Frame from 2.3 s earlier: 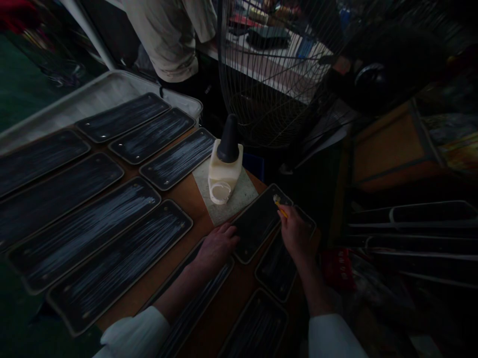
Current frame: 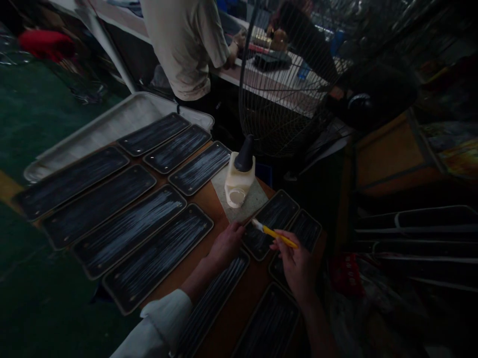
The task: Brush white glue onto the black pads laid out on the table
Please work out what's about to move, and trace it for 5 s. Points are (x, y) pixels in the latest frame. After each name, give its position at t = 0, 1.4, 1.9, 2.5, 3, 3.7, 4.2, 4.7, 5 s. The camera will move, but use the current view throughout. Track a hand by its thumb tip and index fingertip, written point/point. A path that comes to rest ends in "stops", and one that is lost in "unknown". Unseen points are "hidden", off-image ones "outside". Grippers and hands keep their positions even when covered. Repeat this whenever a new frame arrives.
yellow-handled glue brush: (274, 235) (243, 206) (243, 206) (243, 206) (243, 200) (245, 206) (249, 211) (251, 214) (255, 245)
left hand: (240, 240)/(248, 234) (154, 348)/(153, 336) outside/(150, 354) (153, 344)/(149, 336) (151, 341)/(150, 331) (152, 339)/(153, 327) unknown
right hand: (279, 238)/(273, 232) outside outside (238, 237)/(250, 230) (236, 194)/(238, 197) (232, 206)/(236, 203) (248, 210)/(253, 212) (253, 212)/(252, 218) (249, 249)/(255, 244)

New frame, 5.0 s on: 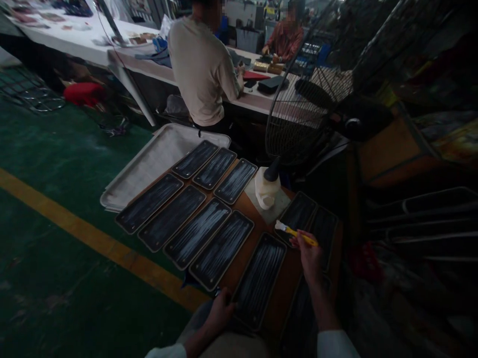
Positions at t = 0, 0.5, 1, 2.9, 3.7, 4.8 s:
yellow-handled glue brush: (296, 234) (281, 249) (276, 266) (283, 259) (250, 223) (279, 200)
left hand: (230, 306)/(231, 300) (230, 306)/(231, 301) (230, 306)/(231, 301) (231, 305)/(231, 300) (215, 292)/(212, 298) unknown
right hand: (298, 233)/(298, 231) (280, 251)/(276, 246) (276, 267)/(272, 262) (283, 258)/(280, 256) (246, 224)/(244, 221) (274, 197)/(276, 198)

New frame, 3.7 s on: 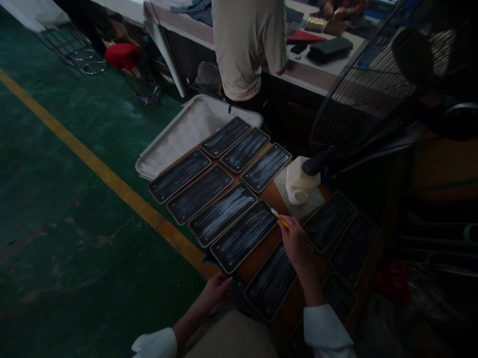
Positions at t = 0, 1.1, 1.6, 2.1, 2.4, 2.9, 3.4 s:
yellow-handled glue brush: (282, 220) (320, 199) (304, 195) (254, 191) (248, 196) (289, 208) (322, 201)
right hand: (280, 221)/(277, 216) (320, 198)/(318, 197) (301, 194)/(299, 193) (254, 193)/(251, 190) (248, 197)/(246, 195) (291, 207)/(288, 207) (325, 201)/(321, 199)

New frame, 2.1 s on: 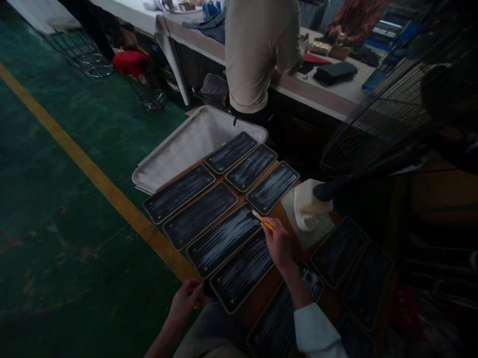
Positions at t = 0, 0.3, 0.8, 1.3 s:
yellow-handled glue brush: (264, 222) (257, 226) (304, 245) (341, 238)
right hand: (264, 224)/(261, 219) (258, 228)/(255, 225) (307, 245)/(302, 242) (346, 240)/(339, 235)

